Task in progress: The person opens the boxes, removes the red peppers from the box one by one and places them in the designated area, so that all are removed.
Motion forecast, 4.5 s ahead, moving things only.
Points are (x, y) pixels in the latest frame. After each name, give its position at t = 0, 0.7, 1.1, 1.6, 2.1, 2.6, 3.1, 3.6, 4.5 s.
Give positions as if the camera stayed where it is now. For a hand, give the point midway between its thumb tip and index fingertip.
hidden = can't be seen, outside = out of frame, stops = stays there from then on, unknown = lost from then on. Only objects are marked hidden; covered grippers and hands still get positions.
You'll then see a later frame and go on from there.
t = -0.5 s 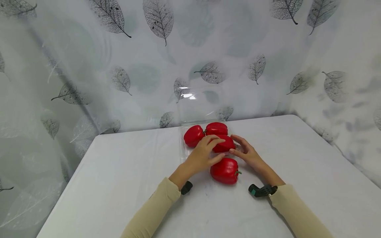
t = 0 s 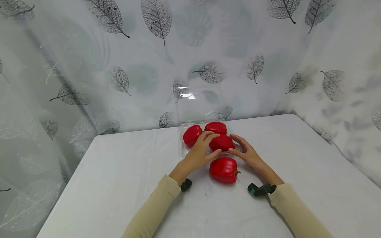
left hand: (221, 145) (221, 145) (221, 143) (220, 143) (219, 141) (218, 139) (218, 138) (216, 139) (212, 143)

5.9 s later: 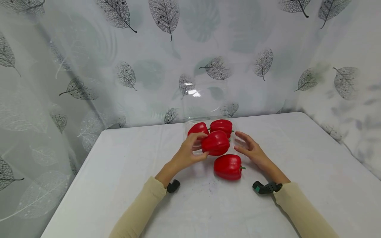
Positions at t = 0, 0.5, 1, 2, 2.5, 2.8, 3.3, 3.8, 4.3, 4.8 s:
red bell pepper: (215, 143) (212, 145) (208, 145) (206, 148) (205, 150) (205, 152) (204, 155) (204, 157) (203, 161) (200, 164)
left hand: (209, 146) (206, 147) (202, 148) (200, 151) (199, 154) (198, 155) (197, 157) (197, 158) (196, 160) (193, 162)

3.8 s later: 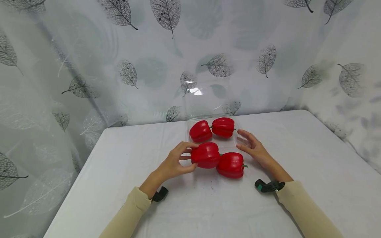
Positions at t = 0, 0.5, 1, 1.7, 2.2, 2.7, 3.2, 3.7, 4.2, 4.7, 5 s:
red bell pepper: (205, 155) (205, 159) (202, 162) (200, 162) (200, 163) (200, 165) stops
left hand: (199, 156) (198, 159) (195, 160) (192, 162) (192, 164) (195, 166) (195, 167) (194, 164) (192, 162) (192, 158) (195, 156)

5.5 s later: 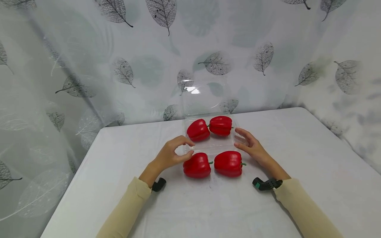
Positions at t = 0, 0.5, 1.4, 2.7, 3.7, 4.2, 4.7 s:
left hand: (195, 150) (198, 143) (199, 133) (200, 129) stops

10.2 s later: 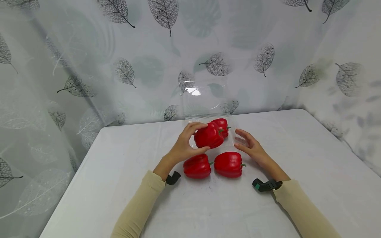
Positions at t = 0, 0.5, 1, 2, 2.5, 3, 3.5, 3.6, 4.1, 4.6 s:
red bell pepper: (208, 136) (215, 141) (221, 147) (232, 164) (237, 173) (243, 187) (244, 195) stops
left hand: (210, 137) (215, 143) (222, 149) (234, 168) (239, 177) (244, 190) (246, 196) stops

